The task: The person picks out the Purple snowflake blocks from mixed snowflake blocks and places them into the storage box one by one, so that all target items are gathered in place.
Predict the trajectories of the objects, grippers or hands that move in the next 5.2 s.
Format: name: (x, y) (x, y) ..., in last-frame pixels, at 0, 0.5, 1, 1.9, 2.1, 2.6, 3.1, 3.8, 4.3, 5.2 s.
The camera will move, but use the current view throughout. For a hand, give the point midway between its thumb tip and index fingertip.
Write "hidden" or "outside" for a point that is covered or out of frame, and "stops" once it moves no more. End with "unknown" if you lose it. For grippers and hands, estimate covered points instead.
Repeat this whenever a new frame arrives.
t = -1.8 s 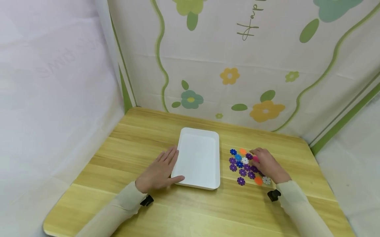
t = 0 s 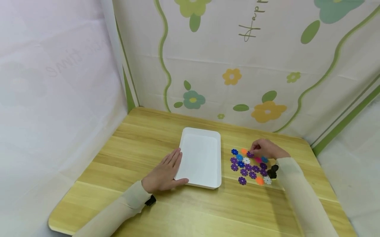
purple snowflake block: (250, 154) (236, 147) (210, 142) (189, 138) stops
right hand: (252, 154) (239, 147) (212, 141) (191, 137) (191, 138) (196, 137) (221, 141) (236, 163) (234, 163) (234, 158)

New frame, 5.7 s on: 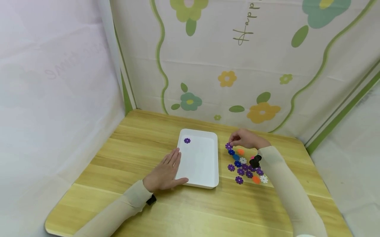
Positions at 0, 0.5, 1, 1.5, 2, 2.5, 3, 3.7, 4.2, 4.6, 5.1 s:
purple snowflake block: (229, 146) (212, 142) (193, 144) (187, 145) stops
purple snowflake block: (231, 167) (231, 167) (231, 167) (231, 167) (231, 167) (231, 167) (231, 167) (231, 167) (231, 167) (231, 168) (226, 161)
right hand: (231, 146) (214, 142) (194, 143) (189, 145) (188, 146) (189, 146) (207, 146) (233, 168) (231, 169) (230, 171) (228, 161)

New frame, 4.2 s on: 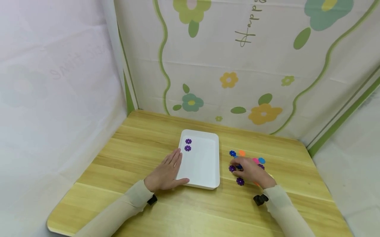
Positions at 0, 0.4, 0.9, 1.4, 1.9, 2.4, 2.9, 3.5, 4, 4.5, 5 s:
purple snowflake block: (232, 169) (232, 169) (228, 162) (210, 155) (191, 151) (187, 152) (186, 157) stops
right hand: (232, 170) (232, 172) (230, 162) (211, 155) (192, 151) (189, 151) (188, 156) (193, 153) (211, 154) (236, 169) (243, 182)

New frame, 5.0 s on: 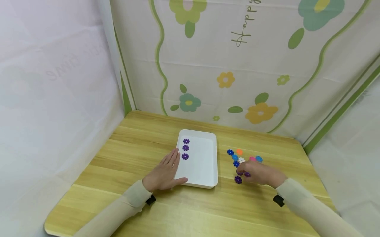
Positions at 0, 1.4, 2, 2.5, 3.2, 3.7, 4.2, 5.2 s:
purple snowflake block: (238, 180) (231, 157) (212, 137) (190, 142) (183, 162) stops
right hand: (241, 180) (235, 157) (215, 138) (192, 142) (185, 161) (187, 163) (204, 157) (246, 171)

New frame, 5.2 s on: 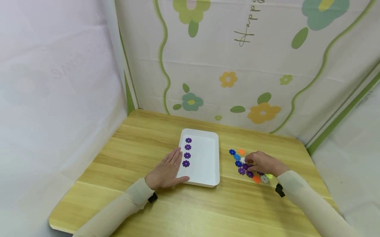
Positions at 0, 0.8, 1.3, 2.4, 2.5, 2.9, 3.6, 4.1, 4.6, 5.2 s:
purple snowflake block: (246, 167) (245, 164) (228, 159) (185, 173) stops
right hand: (248, 170) (246, 166) (231, 160) (188, 173) (187, 173) (187, 174) (198, 170) (229, 171) (245, 174) (241, 174)

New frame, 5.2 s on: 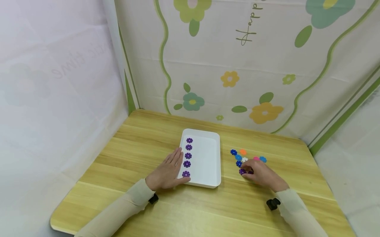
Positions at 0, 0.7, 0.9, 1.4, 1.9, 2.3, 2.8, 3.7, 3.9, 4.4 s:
purple snowflake block: (242, 172) (243, 173) (242, 171) (238, 161) (223, 148) (211, 140) (208, 141) stops
right hand: (242, 175) (245, 174) (245, 172) (240, 161) (225, 148) (213, 140) (210, 140) (214, 139) (220, 139) (245, 153)

